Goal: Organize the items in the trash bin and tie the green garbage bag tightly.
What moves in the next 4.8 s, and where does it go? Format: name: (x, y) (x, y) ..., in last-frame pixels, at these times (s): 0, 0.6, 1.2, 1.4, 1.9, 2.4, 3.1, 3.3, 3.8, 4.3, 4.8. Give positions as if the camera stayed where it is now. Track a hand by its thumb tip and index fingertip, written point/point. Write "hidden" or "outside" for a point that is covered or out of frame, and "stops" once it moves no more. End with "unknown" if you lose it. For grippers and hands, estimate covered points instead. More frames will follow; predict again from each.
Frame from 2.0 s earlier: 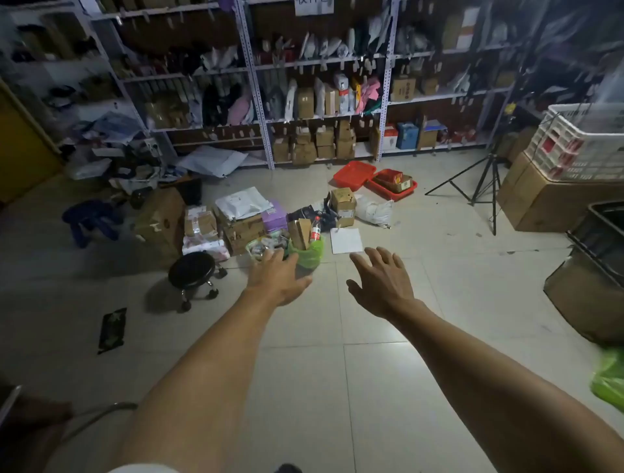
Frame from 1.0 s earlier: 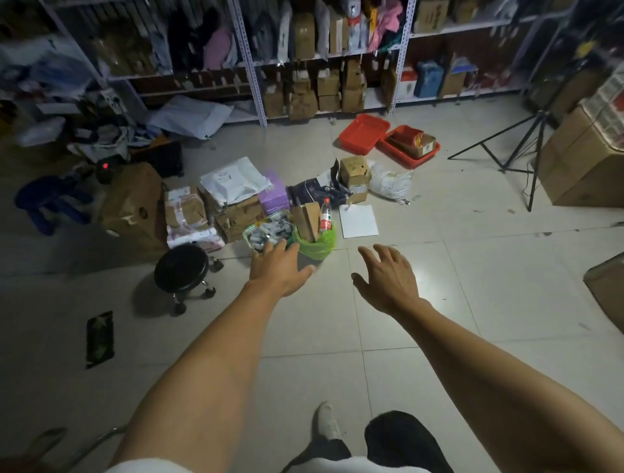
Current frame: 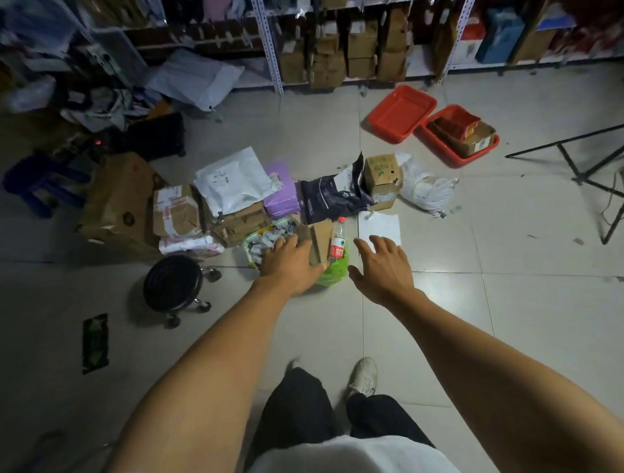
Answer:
folded brown cardboard: (318, 240) (318, 240) (318, 240) (318, 240) (318, 240) (318, 240) (316, 246) (316, 247) (311, 255) (310, 261) (310, 261)
left hand: (325, 264)/(308, 241) (298, 222)/(290, 204) (318, 243)/(310, 229) (319, 247)/(311, 233) (320, 247)/(315, 230) (320, 254)/(318, 236) (319, 253)/(309, 228) (319, 254)/(309, 229) (310, 245)/(309, 235) (296, 251)/(296, 256) (301, 259)/(305, 260)
right hand: (347, 265)/(357, 237) (323, 226)/(334, 207) (335, 245)/(341, 229) (334, 248)/(340, 232) (325, 253)/(331, 238) (325, 262)/(330, 245) (328, 249)/(340, 236) (328, 251)/(339, 239) (338, 246)/(342, 238) (345, 252)/(346, 251) (343, 257)/(340, 258)

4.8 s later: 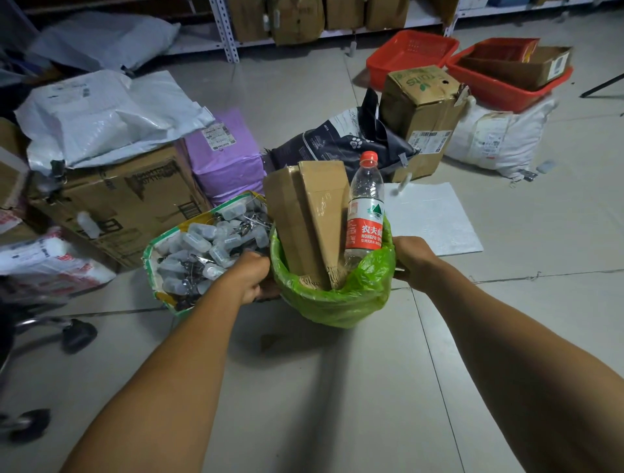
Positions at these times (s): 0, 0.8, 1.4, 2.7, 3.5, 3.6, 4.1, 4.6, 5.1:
green garbage bag: (334, 298) (331, 283) (339, 278) (336, 262) (340, 259) (341, 259) (335, 244) (335, 245) (337, 238)
left hand: (278, 267)/(288, 267) (274, 236)/(277, 244) (280, 211)/(277, 199) (257, 154)/(267, 158) (268, 158)/(260, 176) (263, 152)/(261, 172) (258, 141)/(267, 156) (283, 182)/(271, 185) (276, 141)/(271, 154)
right hand: (384, 248)/(378, 251) (396, 234)/(393, 235) (413, 218)/(406, 208) (405, 156)/(394, 160) (387, 155)/(392, 171) (396, 146)/(392, 162) (411, 98)/(397, 109) (397, 110)/(387, 120) (385, 114)/(381, 140)

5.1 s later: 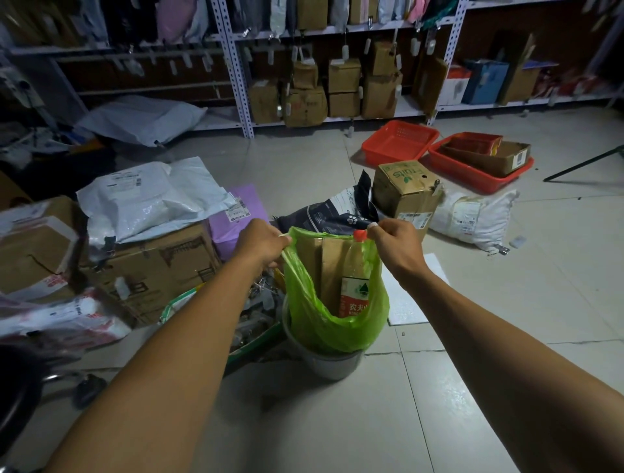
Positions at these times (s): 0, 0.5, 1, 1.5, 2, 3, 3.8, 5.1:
green garbage bag: (334, 314) (336, 311) (342, 300) (345, 299) (350, 298) (344, 299) stops
left hand: (290, 238)/(286, 247) (302, 200)/(306, 214) (330, 223)/(323, 182) (349, 241)/(357, 221) (363, 230)/(368, 242) (343, 226)/(346, 227) (348, 234)/(353, 228) (327, 229)/(330, 226)
right hand: (371, 224)/(368, 242) (362, 214)/(358, 220) (347, 204)/(344, 215) (356, 224)/(365, 220) (365, 220)/(358, 216) (359, 236)/(357, 236) (348, 236)/(348, 237) (364, 223)/(361, 230)

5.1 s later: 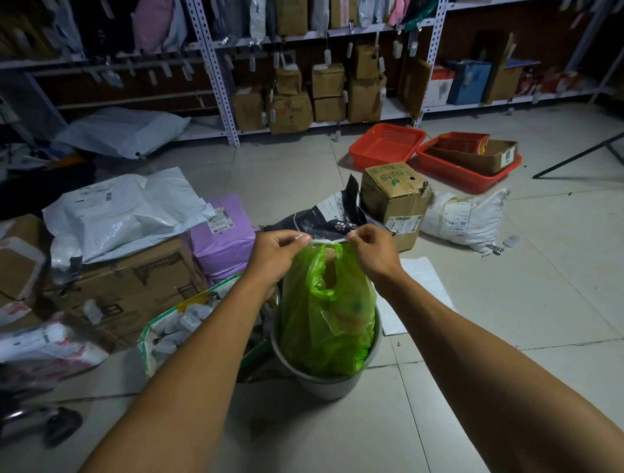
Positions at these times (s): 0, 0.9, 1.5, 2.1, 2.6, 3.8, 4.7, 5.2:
green garbage bag: (327, 312) (323, 317) (323, 317) (323, 320) (325, 320) (318, 321) stops
left hand: (308, 239)/(312, 235) (269, 257)/(273, 261) (300, 222)/(306, 229) (314, 218)/(318, 217) (325, 253)/(332, 247) (311, 241)/(313, 260) (306, 253)/(303, 252) (305, 253)/(308, 250)
right hand: (348, 231)/(346, 238) (385, 247)/(380, 258) (359, 224)/(353, 232) (307, 242)/(312, 246) (326, 234)/(332, 234) (326, 248)/(320, 247) (317, 247)/(311, 251) (312, 252)/(310, 257)

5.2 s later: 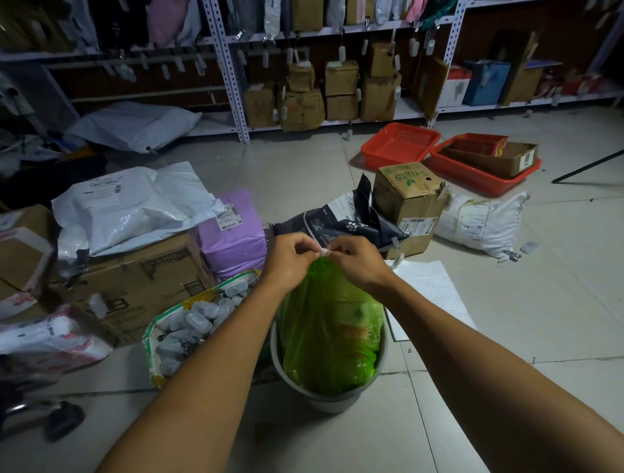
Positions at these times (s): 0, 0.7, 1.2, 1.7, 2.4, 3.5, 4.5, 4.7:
green garbage bag: (330, 328) (330, 326) (330, 325) (330, 324) (326, 329) (331, 323) (342, 307) (344, 306)
left hand: (318, 253)/(322, 250) (317, 257)/(316, 255) (306, 261)/(306, 260) (305, 259)/(305, 257) (294, 285)/(292, 287) (278, 332)/(283, 311) (265, 331)/(263, 327) (251, 313)/(251, 309)
right hand: (326, 251)/(324, 257) (341, 252)/(341, 256) (355, 253)/(357, 262) (361, 255)/(362, 256) (323, 263)/(319, 261) (339, 245)/(329, 236) (339, 198)/(330, 193) (347, 195)/(337, 198)

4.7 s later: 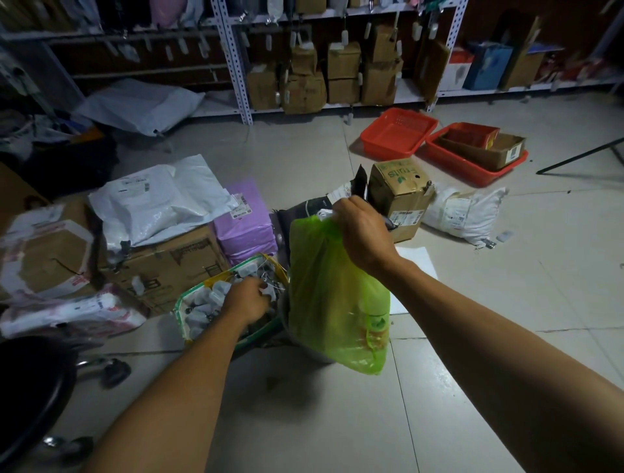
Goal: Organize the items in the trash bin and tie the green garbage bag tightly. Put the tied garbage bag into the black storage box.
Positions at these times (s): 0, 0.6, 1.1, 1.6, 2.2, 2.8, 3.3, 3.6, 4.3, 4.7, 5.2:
green garbage bag: (337, 295) (378, 211) hidden hidden hidden hidden hidden hidden hidden hidden hidden
left hand: (267, 296)/(266, 292) (260, 210)/(258, 200) outside unknown
right hand: (341, 215)/(334, 216) (380, 110)/(377, 127) unknown

